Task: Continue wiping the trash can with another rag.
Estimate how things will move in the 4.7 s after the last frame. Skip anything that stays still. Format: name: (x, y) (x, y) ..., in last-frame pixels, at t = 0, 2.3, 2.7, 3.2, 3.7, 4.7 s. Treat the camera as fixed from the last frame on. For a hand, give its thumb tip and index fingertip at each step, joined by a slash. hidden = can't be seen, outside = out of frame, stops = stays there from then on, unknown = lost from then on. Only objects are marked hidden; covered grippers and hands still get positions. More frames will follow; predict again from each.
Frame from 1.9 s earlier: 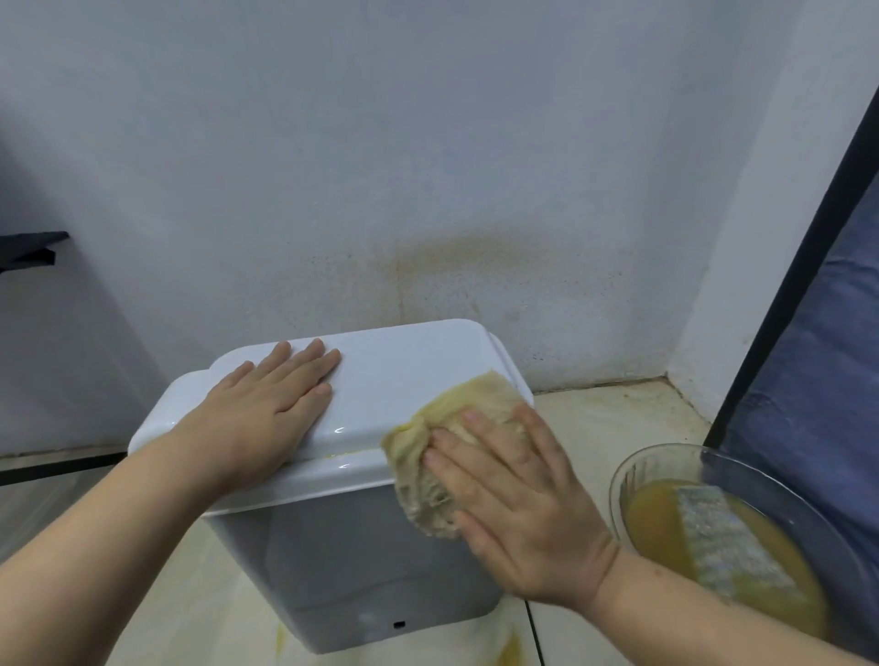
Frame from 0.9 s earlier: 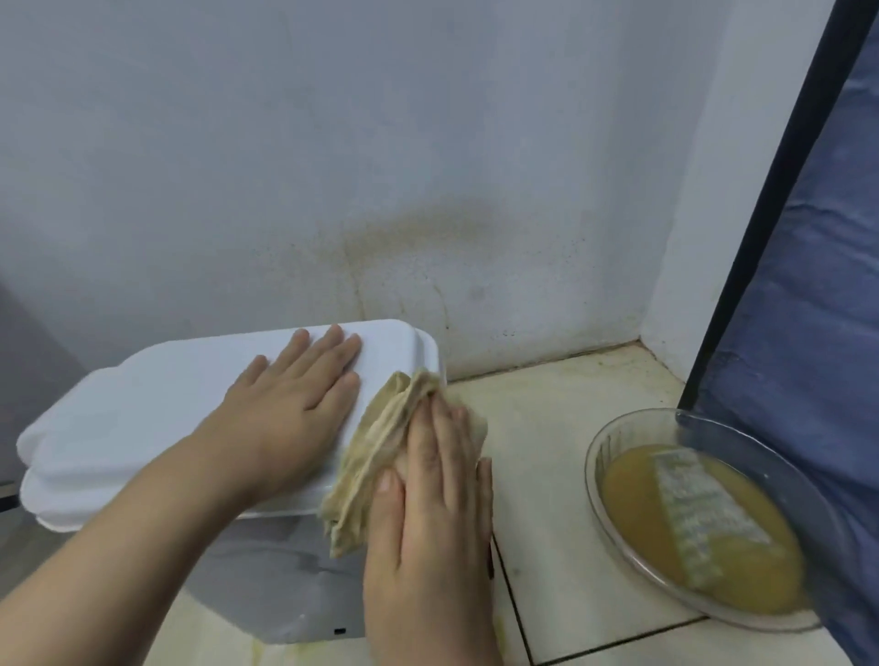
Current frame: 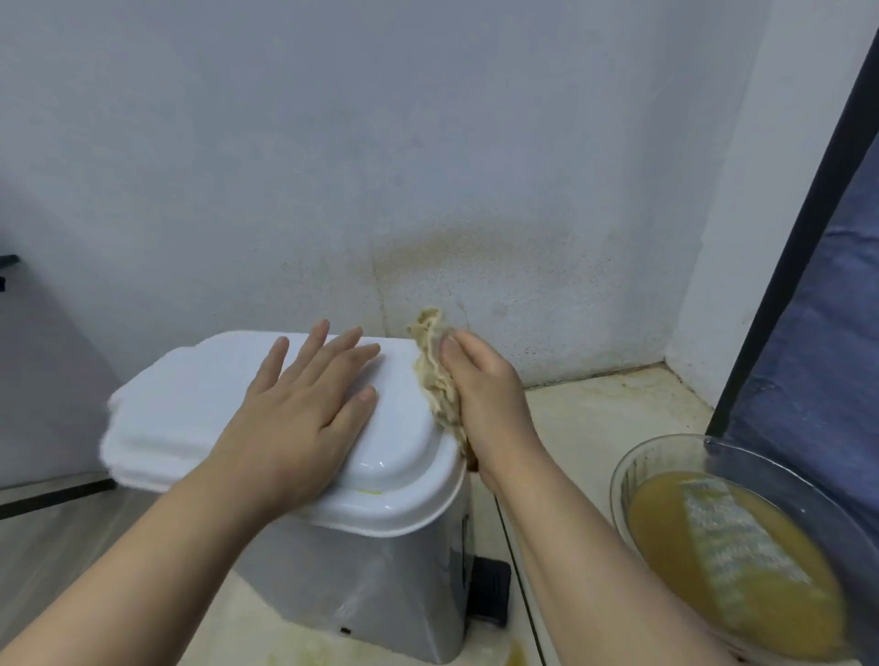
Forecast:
gray pedal trash can with white lid: (323, 481) (349, 488) (339, 481) (328, 490) (331, 494) (328, 498)
pale yellow rag: (439, 378) (450, 366) (410, 393) (438, 401) (407, 351) (484, 389)
left hand: (371, 374)/(385, 330) (360, 418)/(382, 364) (347, 410)/(379, 351) (262, 400)/(259, 354) (261, 393)/(269, 352) (388, 371)/(388, 329)
right hand: (442, 341)/(419, 344) (450, 334)/(437, 314) (396, 358)/(390, 318) (427, 351)/(420, 316) (383, 329)/(371, 310) (499, 350)/(472, 352)

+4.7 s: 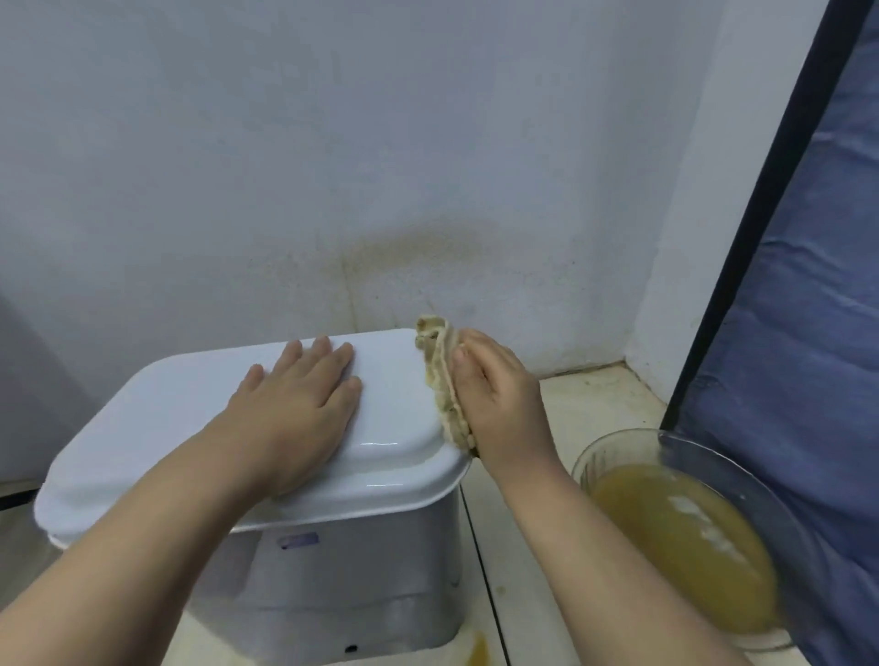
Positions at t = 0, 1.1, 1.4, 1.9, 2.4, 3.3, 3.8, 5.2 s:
gray pedal trash can with white lid: (288, 494) (294, 485) (278, 463) (300, 489) (310, 497) (279, 487) (288, 486) (276, 502)
pale yellow rag: (445, 384) (432, 379) (330, 495) (360, 468) (398, 489) (325, 499) (361, 443) (399, 390)
left hand: (350, 367)/(351, 326) (339, 376)/(354, 328) (286, 379)/(283, 333) (316, 384)/(334, 338) (336, 392)/(351, 340) (301, 394)/(330, 349) (303, 418)/(334, 367) (307, 385)/(318, 336)
right hand: (459, 347)/(433, 349) (409, 337)/(400, 320) (335, 486)/(361, 404) (365, 400)/(370, 357) (409, 426)/(406, 380) (348, 444)/(381, 380) (390, 398)/(424, 344) (386, 334)/(378, 310)

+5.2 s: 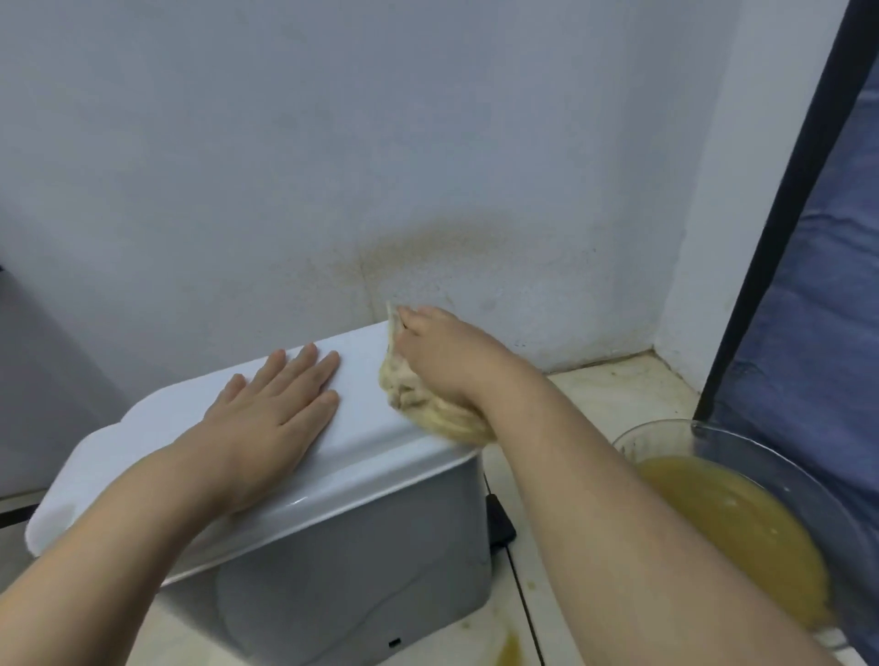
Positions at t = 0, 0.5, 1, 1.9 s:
gray pedal trash can with white lid: (302, 501) (304, 486) (332, 481) (383, 500)
pale yellow rag: (419, 387) (445, 436) (504, 461) (515, 457)
left hand: (327, 385)/(336, 337) (382, 365)/(393, 327) (445, 350)/(436, 324) (474, 310)/(446, 241)
right hand: (403, 332)/(395, 308) (461, 369)/(461, 334) (521, 422)/(492, 399) (558, 405)/(515, 383)

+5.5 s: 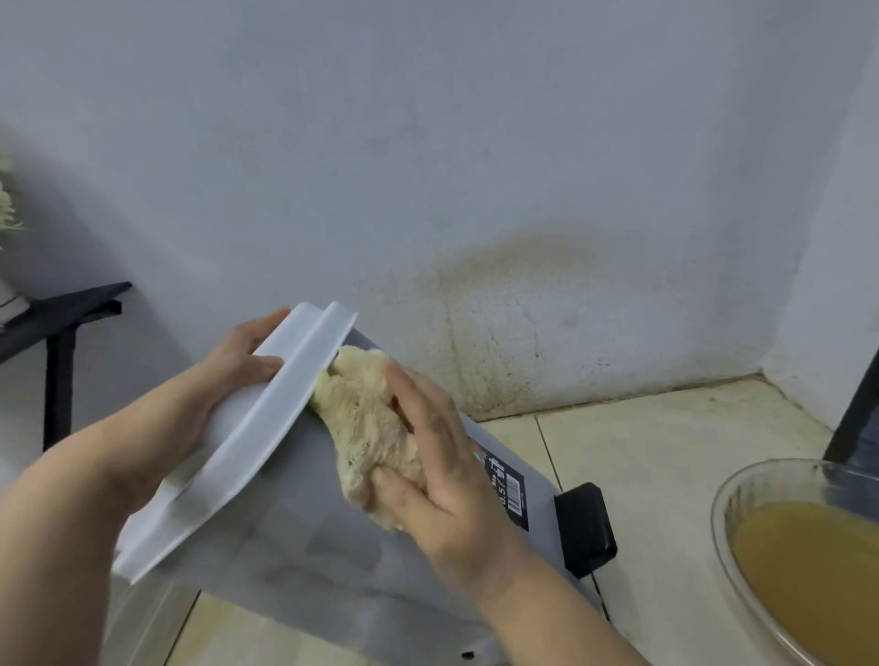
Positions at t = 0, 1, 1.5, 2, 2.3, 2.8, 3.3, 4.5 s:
gray pedal trash can with white lid: (343, 501) (351, 506) (326, 500) (331, 502) (346, 501) (420, 497) (428, 501) (436, 549)
pale yellow rag: (368, 428) (489, 435) (480, 522) (384, 395) (520, 506) (600, 400) (576, 455) (538, 432)
left hand: (272, 370)/(325, 332) (291, 376)/(332, 343) (259, 376)/(288, 320) (258, 366)/(264, 311) (288, 367)/(301, 319) (395, 374)/(404, 337) (440, 394)/(439, 353) (453, 403)/(446, 359)
right hand: (375, 460)/(367, 370) (492, 434)/(483, 413) (437, 534)/(454, 461) (351, 397)/(353, 349) (488, 520)/(507, 463) (623, 362)/(571, 344) (547, 448)/(508, 397) (531, 422)/(510, 393)

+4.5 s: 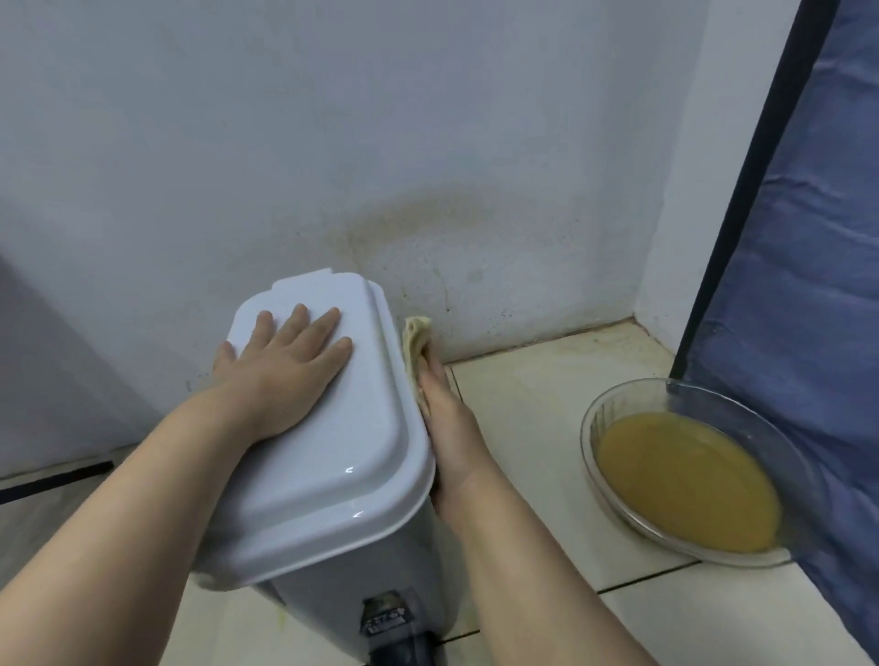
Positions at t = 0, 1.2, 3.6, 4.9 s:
pale yellow rag: (416, 357) (467, 516) (417, 558) (475, 475)
left hand: (345, 340)/(341, 305) (281, 343)/(285, 315) (286, 356)/(312, 322) (300, 354)/(330, 312)
right hand: (406, 347)/(394, 328) (465, 532)/(466, 486) (399, 614)/(383, 563) (460, 497)/(462, 457)

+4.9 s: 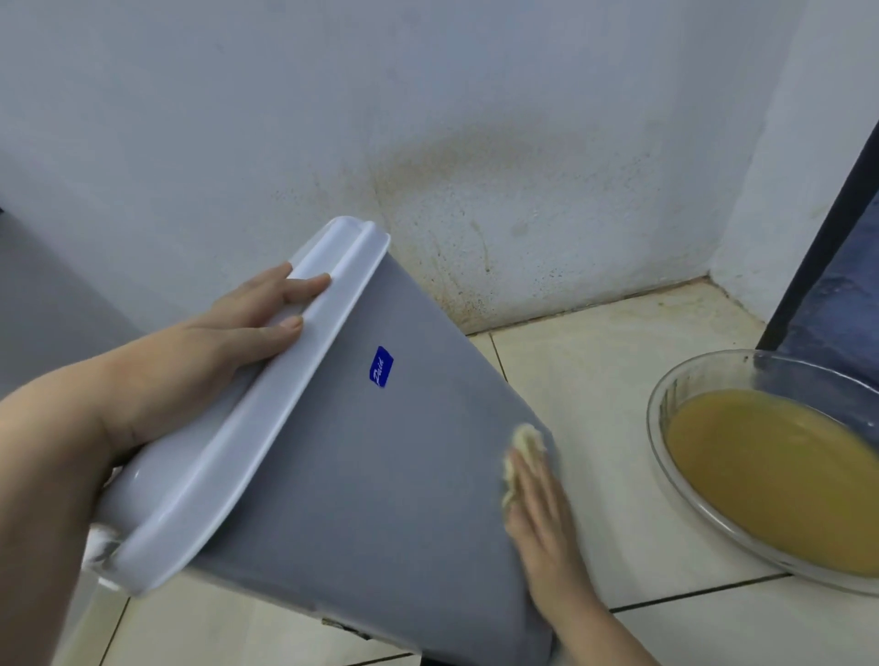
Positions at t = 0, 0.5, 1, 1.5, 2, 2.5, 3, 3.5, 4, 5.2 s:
gray pedal trash can with white lid: (343, 453) (352, 443) (348, 446) (412, 449) (388, 422) (393, 412) (370, 391) (352, 425) (330, 418) (383, 384)
pale yellow rag: (522, 464) (366, 372) (505, 457) (579, 380) (490, 324) (500, 316) (448, 223) (426, 264) (516, 430) (542, 386)
left hand: (303, 323)/(342, 269) (308, 313)/(341, 265) (311, 306)/(341, 258) (426, 320)/(445, 265) (387, 312)/(399, 254) (397, 312)/(406, 250) (341, 311)/(350, 253) (268, 323)/(270, 272) (403, 303)/(412, 248) (324, 195)/(322, 155)
right hand: (504, 489)/(507, 442) (318, 420)/(323, 335) (494, 470)/(502, 419) (581, 337)/(520, 305) (466, 333)/(475, 272) (468, 331)/(461, 268) (444, 219)/(433, 202) (409, 245)/(391, 225) (508, 394)/(538, 346) (516, 408)/(564, 340)

